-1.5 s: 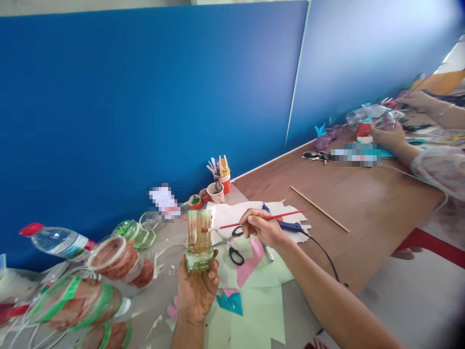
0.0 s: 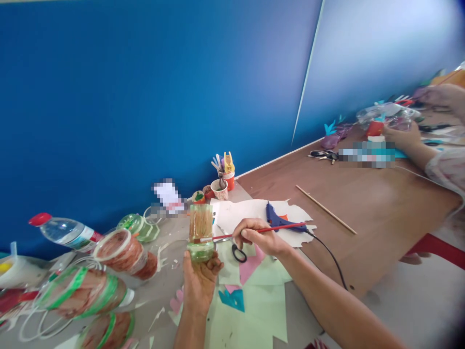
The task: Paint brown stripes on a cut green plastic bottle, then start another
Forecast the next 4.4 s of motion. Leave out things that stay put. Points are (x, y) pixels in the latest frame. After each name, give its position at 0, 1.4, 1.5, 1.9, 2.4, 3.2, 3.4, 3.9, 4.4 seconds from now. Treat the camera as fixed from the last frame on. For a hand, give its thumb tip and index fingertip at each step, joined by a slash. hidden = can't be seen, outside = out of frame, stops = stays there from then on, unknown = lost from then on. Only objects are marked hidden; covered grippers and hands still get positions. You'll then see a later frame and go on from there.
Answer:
red paintbrush: (254, 231) (260, 224) (259, 223) (261, 221) (261, 222) (259, 223) (262, 222) (261, 219) (256, 224)
left hand: (191, 248)/(207, 248) (205, 252)/(191, 243) stops
right hand: (240, 232)/(234, 239) (245, 223)/(240, 229) (246, 223)/(240, 229) (248, 219)/(241, 225) (247, 221)/(242, 227) (248, 222)/(242, 226) (249, 219)/(243, 224) (245, 219)/(239, 224) (241, 223)/(236, 227)

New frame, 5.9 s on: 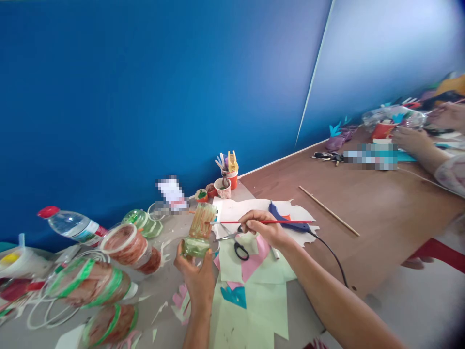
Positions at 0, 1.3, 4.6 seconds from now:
cut green plastic bottle with brown stripes: (201, 231) (186, 231) (186, 232)
red paintbrush: (263, 222) (255, 202) (217, 166)
left hand: (208, 246)/(181, 240) (190, 245)/(190, 246) (188, 246)/(188, 246)
right hand: (246, 223)/(240, 225) (240, 198)/(237, 197) (206, 164)/(208, 167)

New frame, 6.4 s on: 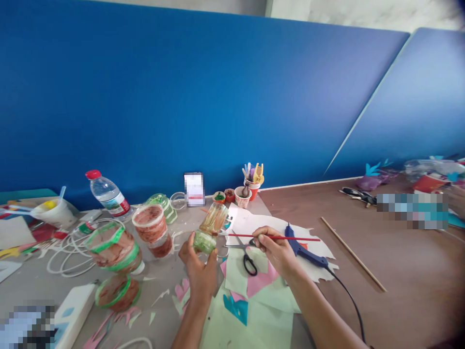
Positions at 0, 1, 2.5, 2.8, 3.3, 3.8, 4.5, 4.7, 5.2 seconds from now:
red paintbrush: (271, 238) (272, 232) (271, 233) (270, 232) (270, 232) (273, 231) (277, 227) (273, 232) (274, 231)
left hand: (212, 248)/(193, 232) (212, 248)/(195, 231) (211, 249)/(198, 231) (211, 249)/(199, 232) (210, 249)/(199, 232) (212, 253)/(208, 235) (210, 251)/(205, 234) (212, 254)/(211, 236) (211, 253)/(214, 237)
right hand: (259, 234)/(255, 236) (263, 230)/(258, 232) (263, 230)/(259, 231) (264, 229)/(260, 231) (265, 228)/(260, 230) (266, 227)/(262, 230) (270, 225)/(266, 227) (266, 228)/(261, 229) (267, 227)/(263, 230)

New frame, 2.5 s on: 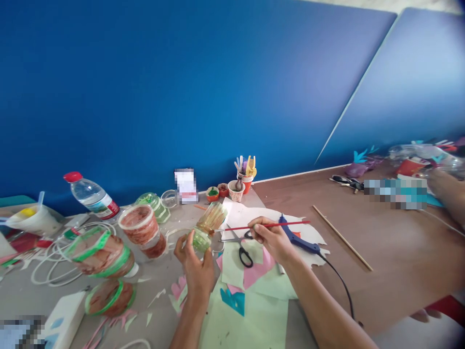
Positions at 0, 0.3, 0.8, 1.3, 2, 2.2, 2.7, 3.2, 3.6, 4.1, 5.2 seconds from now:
red paintbrush: (264, 226) (263, 225) (263, 225) (265, 223) (270, 219) (266, 224) (267, 224) (268, 219) (270, 218) (269, 217) (265, 222)
left hand: (205, 246)/(191, 229) (205, 246)/(192, 230) (205, 246)/(192, 229) (206, 249)/(202, 232) (205, 248)/(198, 231) (206, 250)/(205, 233) (205, 250)/(208, 234) (207, 248)/(201, 232) (207, 247)/(199, 231) (207, 247)/(198, 230) (206, 246)/(194, 230)
right hand: (256, 223)/(252, 224) (257, 222)/(253, 224) (258, 221)/(254, 223) (259, 220)/(255, 223) (263, 218)/(260, 220) (259, 221)/(254, 223) (260, 220)/(256, 223) (266, 216)/(262, 218) (265, 215)/(261, 217) (265, 215)/(262, 217) (260, 218)/(256, 219)

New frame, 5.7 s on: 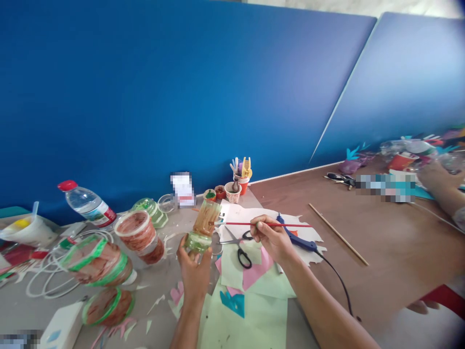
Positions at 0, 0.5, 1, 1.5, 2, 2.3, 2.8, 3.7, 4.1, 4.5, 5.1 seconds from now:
cut green plastic bottle with brown stripes: (204, 226) (203, 224) (200, 226) (198, 229) (193, 228) (198, 226) (197, 227) (196, 226) (200, 227) (193, 224) (171, 224)
red paintbrush: (262, 224) (260, 226) (259, 224) (258, 227) (261, 222) (267, 220) (271, 221) (203, 207) (203, 202) (195, 200) (177, 224)
left hand: (207, 245)/(186, 233) (199, 241)/(200, 240) (191, 242)/(206, 244) (194, 244)/(211, 237) (193, 246)/(213, 238) (188, 243)/(202, 243) (189, 244)/(200, 244) (187, 242)/(197, 240) (188, 246)/(195, 243) (183, 246)/(195, 240) (239, 308)/(255, 308)
right hand: (256, 222)/(251, 223) (253, 225)/(248, 226) (252, 224)/(248, 225) (252, 226)/(247, 227) (256, 220)/(252, 221) (261, 218)/(256, 218) (262, 217)/(255, 212) (194, 209)/(195, 207) (194, 202)/(193, 205) (193, 203)/(193, 206) (172, 222)/(173, 222)

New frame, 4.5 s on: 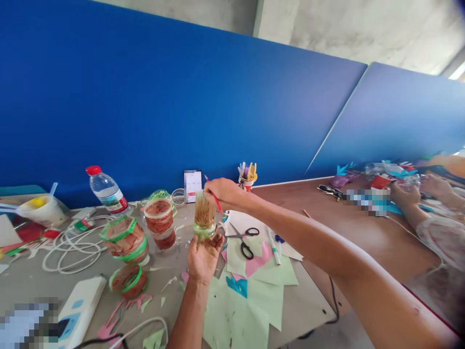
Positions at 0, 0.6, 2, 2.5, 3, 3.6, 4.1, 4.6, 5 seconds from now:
cut green plastic bottle with brown stripes: (205, 215) (184, 214) (182, 219) stops
red paintbrush: (213, 193) (194, 213) (192, 221) (256, 210) (267, 226) (259, 223) (255, 210) (250, 189) (261, 206)
left hand: (198, 233)/(208, 229) (250, 282)/(261, 285) (254, 285)/(261, 284) (245, 263)/(250, 263) (232, 247)/(238, 243) (226, 238)/(226, 236) (221, 236)/(221, 234) (215, 232)/(216, 232) (221, 236)/(219, 232)
right hand: (211, 196)/(210, 198) (190, 210)/(189, 211) (182, 214)/(186, 217) (245, 200)/(238, 195) (258, 211)/(249, 208) (258, 217)/(249, 215) (250, 201)/(245, 203) (244, 182)/(241, 189) (255, 198)/(249, 199)

